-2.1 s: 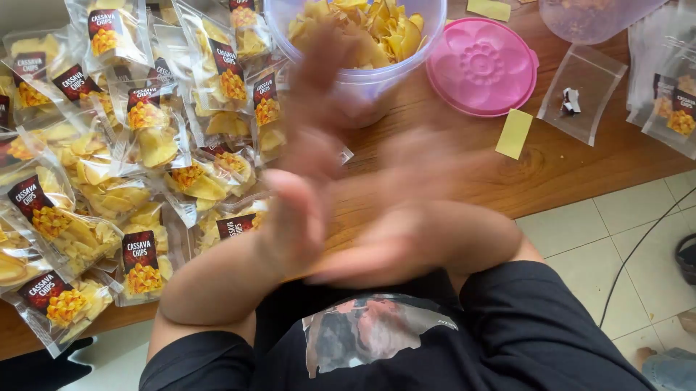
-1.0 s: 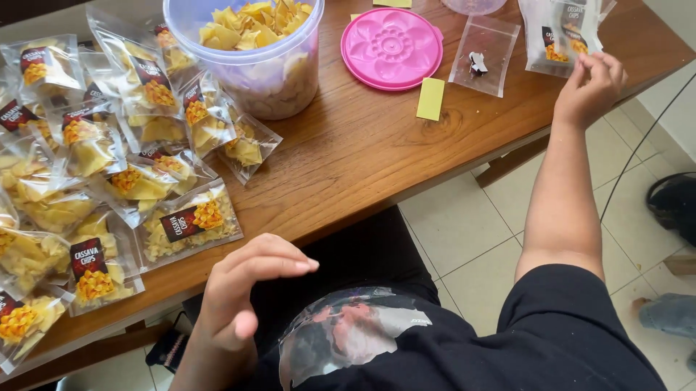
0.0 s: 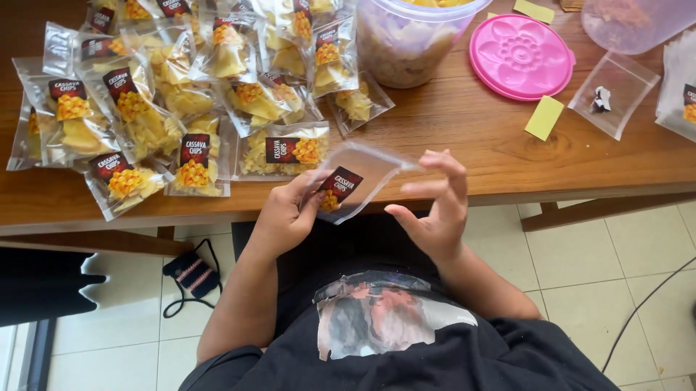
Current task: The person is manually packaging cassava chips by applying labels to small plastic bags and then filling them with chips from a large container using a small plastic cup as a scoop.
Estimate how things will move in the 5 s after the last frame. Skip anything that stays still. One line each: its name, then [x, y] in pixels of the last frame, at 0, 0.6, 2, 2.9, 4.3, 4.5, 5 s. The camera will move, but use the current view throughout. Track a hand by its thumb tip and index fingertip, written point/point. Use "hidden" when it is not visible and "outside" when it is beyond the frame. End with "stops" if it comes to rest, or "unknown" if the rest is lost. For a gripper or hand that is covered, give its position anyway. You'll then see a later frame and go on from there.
clear zip bag with cassava chips label: [351, 182] [341, 188] [321, 196] [321, 175] [304, 181] [346, 171] [367, 155]
left hand: [326, 194]/[336, 175] [377, 214]/[360, 210] [370, 209]/[358, 222] [369, 200]/[363, 213] [353, 200]/[346, 221] [357, 204]/[352, 215] [369, 212]/[364, 219]
right hand: [387, 203]/[406, 187] [390, 202]/[403, 206] [369, 217]/[368, 195] [372, 198]/[390, 220] [360, 226]/[352, 197] [354, 228]/[350, 190] [362, 220]/[353, 191]

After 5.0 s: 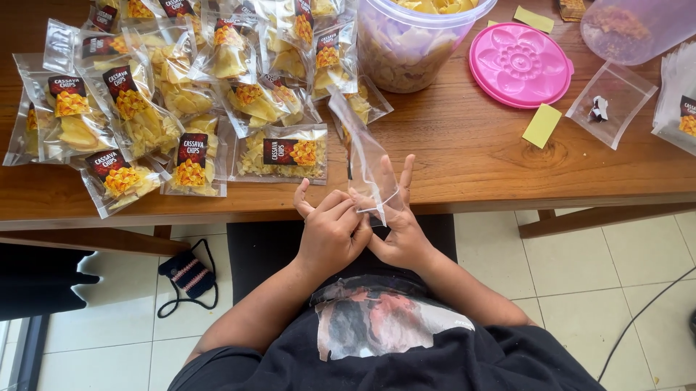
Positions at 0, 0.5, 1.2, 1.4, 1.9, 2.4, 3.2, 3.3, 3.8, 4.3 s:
clear zip bag with cassava chips label: [364, 159] [317, 188] [314, 189] [327, 172] [329, 73] outside outside stops
left hand: [365, 215]/[361, 223] [285, 214]/[305, 138] [271, 187]/[261, 120] [254, 181]/[192, 114] [384, 123]/[395, 85] outside outside outside outside outside
right hand: [358, 223]/[349, 194] [349, 253]/[338, 229] [335, 252]/[330, 221] [341, 239]/[335, 208] [413, 172]/[376, 119] [435, 25]/[436, 6] [399, 22]/outside [400, 21]/[374, 10] [396, 22]/[388, 6] [401, 28]/[390, 8]

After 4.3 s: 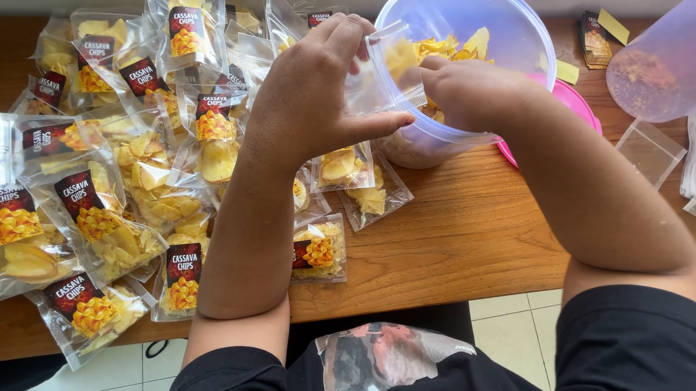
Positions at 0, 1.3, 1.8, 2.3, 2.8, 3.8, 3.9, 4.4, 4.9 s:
clear zip bag with cassava chips label: [381, 74] [419, 66] [422, 70] [425, 68] [425, 64] [409, 62] [391, 59] [220, 62] outside
handful of yellow cassava chips: hidden [508, 33] [496, 33] [467, 47] [454, 46] hidden hidden hidden hidden
left hand: [413, 120]/[373, 51] [452, 104]/[408, 11] [461, 112]/[417, 18] [459, 105]/[418, 20] [464, 109]/[415, 17] [454, 99]/[403, 3] [443, 90]/outside [314, 117]/outside outside/[153, 370]
right hand: [427, 123]/[410, 91] [481, 37]/[499, 19] [480, 37]/[504, 5] [458, 68]/[467, 33] [466, 53]/[474, 46] [549, 24]/[533, 44] [538, 52]/[535, 68] [394, 386]/[359, 379] [352, 383]/[330, 372]

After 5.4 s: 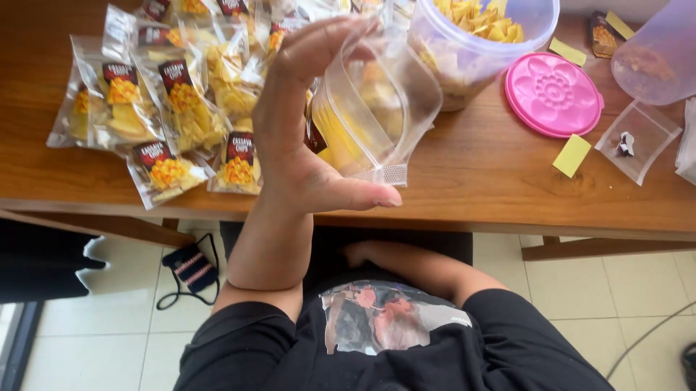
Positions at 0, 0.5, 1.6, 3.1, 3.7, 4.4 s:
clear zip bag with cassava chips label: [368, 106] [398, 3] outside outside outside outside
left hand: [399, 202]/[349, 33] [433, 82]/outside outside [489, 4]/outside [493, 6]/outside [493, 12]/outside
right hand: [347, 286]/[328, 274] [387, 265]/[364, 255] [466, 6]/outside outside outside outside

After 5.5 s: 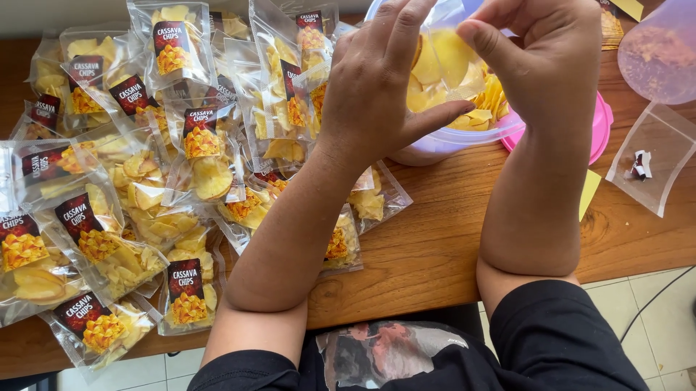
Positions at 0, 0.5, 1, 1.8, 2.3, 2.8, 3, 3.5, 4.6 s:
clear zip bag with cassava chips label: [437, 63] [317, 74] [289, 10] [418, 51] [432, 64] [430, 67] [431, 66] [434, 64] [438, 72]
handful of yellow cassava chips: hidden hidden hidden hidden [539, 20] [489, 20] [482, 25] [475, 26] [477, 33]
left hand: [478, 99]/[430, 0] [288, 37]/outside [326, 53]/outside [469, 113]/outside [473, 114]/outside [475, 109]/outside [478, 108]/outside [477, 106]/outside [475, 115]/[440, 4]
right hand: [456, 21]/[469, 30] [456, 105]/[462, 37] [452, 134]/[437, 87] [451, 120]/[484, 110] [525, 21]/outside [462, 40]/[500, 4] [463, 53]/[498, 25] [476, 43]/[492, 10] [479, 46]/[505, 26]

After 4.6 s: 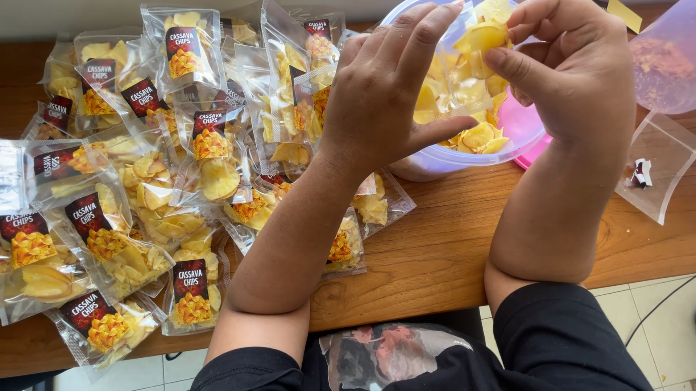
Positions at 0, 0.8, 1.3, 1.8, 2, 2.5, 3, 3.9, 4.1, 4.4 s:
clear zip bag with cassava chips label: [448, 76] [440, 72] [438, 73] [358, 30] [308, 41] [411, 51] stops
handful of yellow cassava chips: [486, 39] [502, 33] [480, 36] outside [516, 9] [493, 31] [486, 33] [483, 26] [485, 25] [498, 24]
left hand: [484, 118]/[451, 10] [482, 108]/[441, 3] [481, 104]/[434, 7] [381, 62]/outside [327, 71]/outside [445, 79]/outside [450, 76]/outside [449, 78]/[398, 9] stops
right hand: [488, 51]/[514, 32] [509, 20]/[529, 20] [492, 19]/[506, 25] outside/[572, 15] [516, 16]/[538, 1] [483, 25]/[501, 19] [483, 26]/[490, 26] [492, 26]/[496, 22] [498, 28]/[501, 29] [499, 24]/[499, 20]

